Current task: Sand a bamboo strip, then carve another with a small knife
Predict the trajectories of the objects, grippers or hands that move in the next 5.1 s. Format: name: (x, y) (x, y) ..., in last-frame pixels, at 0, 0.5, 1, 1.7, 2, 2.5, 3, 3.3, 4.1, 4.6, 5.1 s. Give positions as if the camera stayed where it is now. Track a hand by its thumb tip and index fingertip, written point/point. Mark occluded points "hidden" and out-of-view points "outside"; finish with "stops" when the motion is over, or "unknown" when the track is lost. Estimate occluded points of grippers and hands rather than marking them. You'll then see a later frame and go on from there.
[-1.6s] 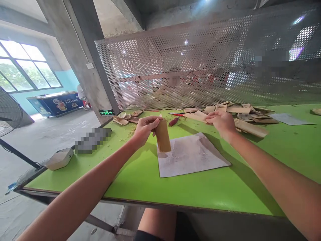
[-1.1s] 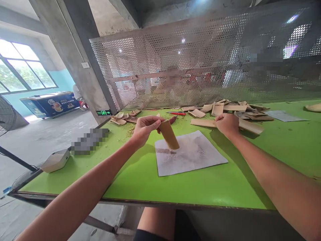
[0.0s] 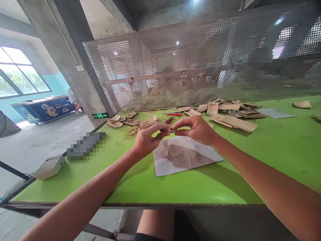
wide flat bamboo strip: (172, 131) (175, 140) (172, 139) (175, 137) (198, 122) (188, 128) (176, 138) (171, 135) (168, 139) (164, 144) (169, 152)
sandpaper sheet: (185, 155) (185, 155) (185, 155) (185, 155) (185, 155) (185, 155) (185, 155) (185, 155) (185, 155) (190, 151) (211, 113)
left hand: (170, 132)/(172, 129) (167, 127)/(169, 125) (164, 123)/(158, 118) (165, 126)/(168, 127) (155, 126)/(157, 125) (156, 123)/(157, 126) (166, 130)/(167, 127) (162, 126)/(164, 124) (159, 128)/(162, 126) (156, 131)/(158, 135) (164, 138)/(162, 141)
right hand: (174, 134)/(171, 130) (172, 126)/(173, 125) (165, 141)/(164, 124) (168, 131)/(169, 132) (193, 113)/(193, 119) (183, 121)/(182, 126) (175, 134)/(167, 133) (178, 136)/(171, 135) (180, 136)/(178, 133) (195, 133)/(195, 128) (213, 103)/(205, 92)

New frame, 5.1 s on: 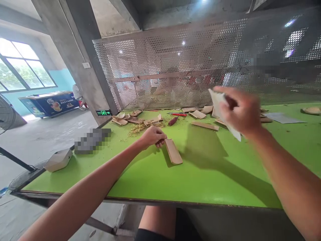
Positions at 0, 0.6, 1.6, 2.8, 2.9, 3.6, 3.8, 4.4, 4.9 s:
wide flat bamboo strip: (173, 151) (171, 147) (169, 138) (179, 145) (180, 145) (180, 146) (179, 148) (178, 146) (173, 145)
sandpaper sheet: (223, 114) (207, 124) (189, 150) (177, 161) (178, 163) (179, 164) (178, 164) (178, 163) (175, 162)
left hand: (169, 137)/(167, 140) (166, 138)/(166, 137) (161, 128)/(165, 128) (171, 131)/(172, 127) (171, 130)/(172, 127) (170, 131)/(171, 127) (170, 131)/(171, 127) (169, 131)/(170, 127) (167, 131)/(168, 127)
right hand: (221, 105)/(214, 94) (204, 111)/(199, 105) (195, 126)/(197, 120) (174, 131)/(178, 132) (174, 132)/(178, 133) (174, 132)/(178, 133) (174, 131)/(178, 132) (175, 130)/(178, 131) (172, 134)/(176, 133)

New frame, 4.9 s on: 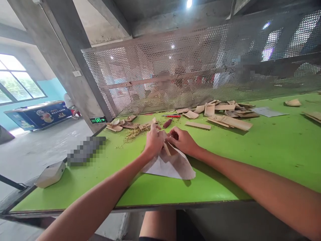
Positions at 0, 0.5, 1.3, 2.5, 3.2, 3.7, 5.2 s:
wide flat bamboo strip: (169, 147) (172, 142) (171, 140) (180, 139) (179, 139) (180, 137) (164, 128)
sandpaper sheet: (172, 164) (173, 156) (178, 156) (173, 156) (173, 157) (174, 156) (174, 153)
left hand: (162, 134)/(163, 130) (163, 133)/(164, 128) (163, 131)/(167, 128) (171, 149)/(167, 138) (174, 152)/(169, 146) (174, 152)/(168, 148) (160, 125)/(159, 130)
right hand: (167, 137)/(171, 135) (172, 126)/(175, 127) (185, 130)/(184, 128) (177, 138)/(177, 133) (178, 142)/(184, 139) (178, 142)/(185, 140) (175, 131)/(174, 131)

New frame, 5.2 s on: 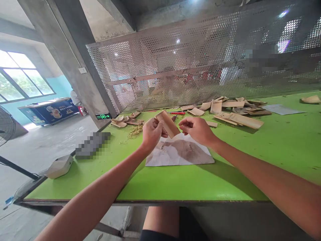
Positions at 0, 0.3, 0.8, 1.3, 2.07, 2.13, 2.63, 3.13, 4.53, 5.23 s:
wide flat bamboo strip: (168, 125) (167, 123) (167, 124) (169, 125) (201, 116) (203, 115) (208, 120) stops
bamboo strip with dark spots: hidden hidden hidden hidden hidden hidden hidden hidden (121, 120) (129, 109)
left hand: (165, 121)/(163, 126) (163, 121)/(161, 125) (164, 120)/(162, 124) (167, 119)/(164, 126) (142, 126)/(145, 123) (143, 128)/(147, 124) (145, 129)/(149, 128) (116, 123)/(118, 120) (128, 120)/(127, 121) (121, 111)/(117, 106)

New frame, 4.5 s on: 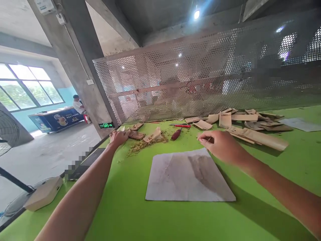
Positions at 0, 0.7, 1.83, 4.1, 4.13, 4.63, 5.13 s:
bamboo strip with dark spots: (122, 133) (130, 124) (181, 151) (214, 147) stops
left hand: (129, 132)/(128, 133) (122, 125)/(119, 119) (169, 142)/(168, 143) (129, 141)/(133, 137) (130, 141)/(134, 137) (146, 134)/(149, 131) unknown
right hand: (201, 140)/(198, 142) (201, 140)/(198, 143) (190, 143)/(183, 143) (223, 132)/(218, 131) (221, 132)/(217, 131) (210, 140)/(205, 140) (208, 140)/(203, 142)

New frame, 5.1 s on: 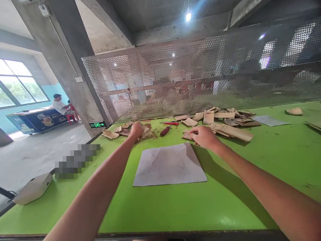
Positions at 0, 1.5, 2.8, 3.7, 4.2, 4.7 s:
short curved bamboo piece: hidden (155, 133) hidden (139, 132) (143, 133) (143, 133)
right hand: (191, 134)/(188, 137) (179, 136)/(175, 136) (177, 147)/(173, 149) stops

